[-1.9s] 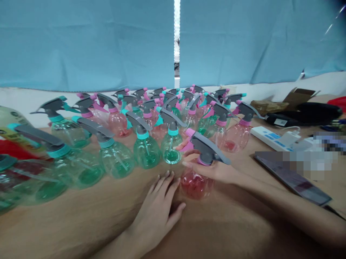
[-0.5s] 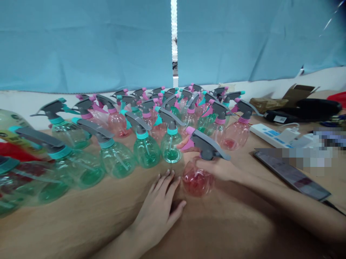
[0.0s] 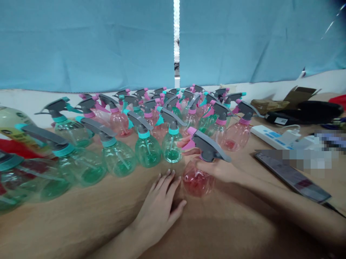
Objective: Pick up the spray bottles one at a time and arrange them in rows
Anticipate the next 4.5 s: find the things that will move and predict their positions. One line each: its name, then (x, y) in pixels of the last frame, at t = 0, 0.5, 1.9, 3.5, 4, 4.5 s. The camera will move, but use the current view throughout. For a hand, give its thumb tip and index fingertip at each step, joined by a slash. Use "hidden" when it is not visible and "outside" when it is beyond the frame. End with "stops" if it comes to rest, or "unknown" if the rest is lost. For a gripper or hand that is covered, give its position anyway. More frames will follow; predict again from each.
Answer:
right hand: (196, 162)/(184, 151) (194, 161)/(182, 143) (198, 162)/(201, 159) (198, 165)/(192, 161) (197, 165)/(195, 161) unknown

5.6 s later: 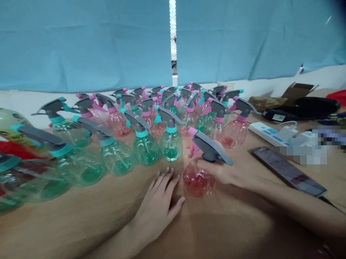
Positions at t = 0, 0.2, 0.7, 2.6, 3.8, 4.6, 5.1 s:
pink spray bottle with grey trigger head: (201, 170) (200, 169) (200, 169) hidden (200, 169) (202, 154) (195, 137)
left hand: (182, 197)/(179, 178) (182, 197)/(179, 178) (182, 196)/(181, 177) (181, 196)/(179, 177) (179, 192)/(177, 170) (180, 196)/(184, 175) (178, 195)/(183, 178)

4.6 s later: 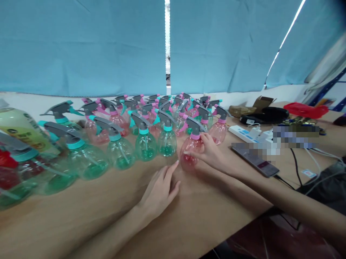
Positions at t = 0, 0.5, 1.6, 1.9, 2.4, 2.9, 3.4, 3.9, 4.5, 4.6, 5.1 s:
pink spray bottle with grey trigger head: (192, 147) (186, 135) (186, 130) stops
pink spray bottle with grey trigger head: (203, 127) (203, 127) (203, 127) (203, 127) (203, 127) (210, 134) (205, 160) (194, 173) (181, 168) (181, 166) (187, 152)
left hand: (176, 181)/(179, 163) (174, 181)/(178, 166) (184, 173)/(189, 162) (197, 167)/(201, 158) (197, 163)/(199, 154) (197, 161)/(198, 152) (209, 175)/(197, 147) (199, 191)/(190, 160) (189, 190)/(176, 159) (184, 189)/(174, 160) (175, 188)/(171, 166)
right hand: (187, 152)/(193, 140) (183, 140)/(189, 125) (195, 136)/(197, 126) (213, 127)/(214, 124) (198, 125)/(203, 118) (205, 134)/(208, 130) (204, 162)/(202, 149) (179, 164)/(176, 151) (167, 155)/(166, 148) (169, 150)/(168, 145) (179, 140)/(183, 141)

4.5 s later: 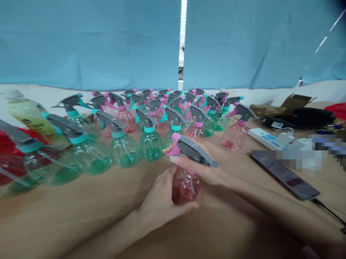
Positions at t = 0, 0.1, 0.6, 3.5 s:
pink spray bottle with grey trigger head: (188, 177) (188, 174) (197, 158) (197, 159)
left hand: (195, 202)/(183, 163) (189, 199)/(180, 164) (179, 195)/(177, 169) (180, 195)/(176, 173)
right hand: (172, 161)/(171, 152) (175, 155)/(174, 148) (188, 142)/(193, 144) (188, 146)/(182, 139)

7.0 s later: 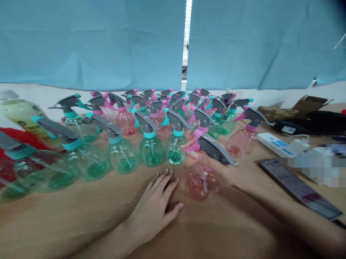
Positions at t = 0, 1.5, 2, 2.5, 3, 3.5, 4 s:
right hand: (194, 155)/(192, 153) (194, 157)/(199, 159) (194, 157)/(201, 160) (195, 155)/(200, 157) (195, 155)/(201, 156) (195, 153)/(205, 159) (194, 152)/(208, 158)

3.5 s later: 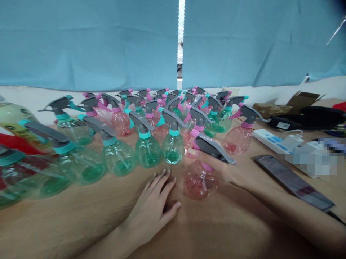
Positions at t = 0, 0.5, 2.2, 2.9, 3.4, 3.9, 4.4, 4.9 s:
pink spray bottle with grey trigger head: (203, 172) (202, 172) (202, 172) (204, 172) (211, 169) (217, 166) (223, 164) (225, 137)
left hand: (177, 202)/(176, 181) (178, 203)/(176, 181) (178, 203)/(176, 181) (178, 203)/(176, 181) (179, 202)/(176, 181) (179, 202)/(175, 181) (181, 199)/(178, 181) (218, 193)/(215, 175)

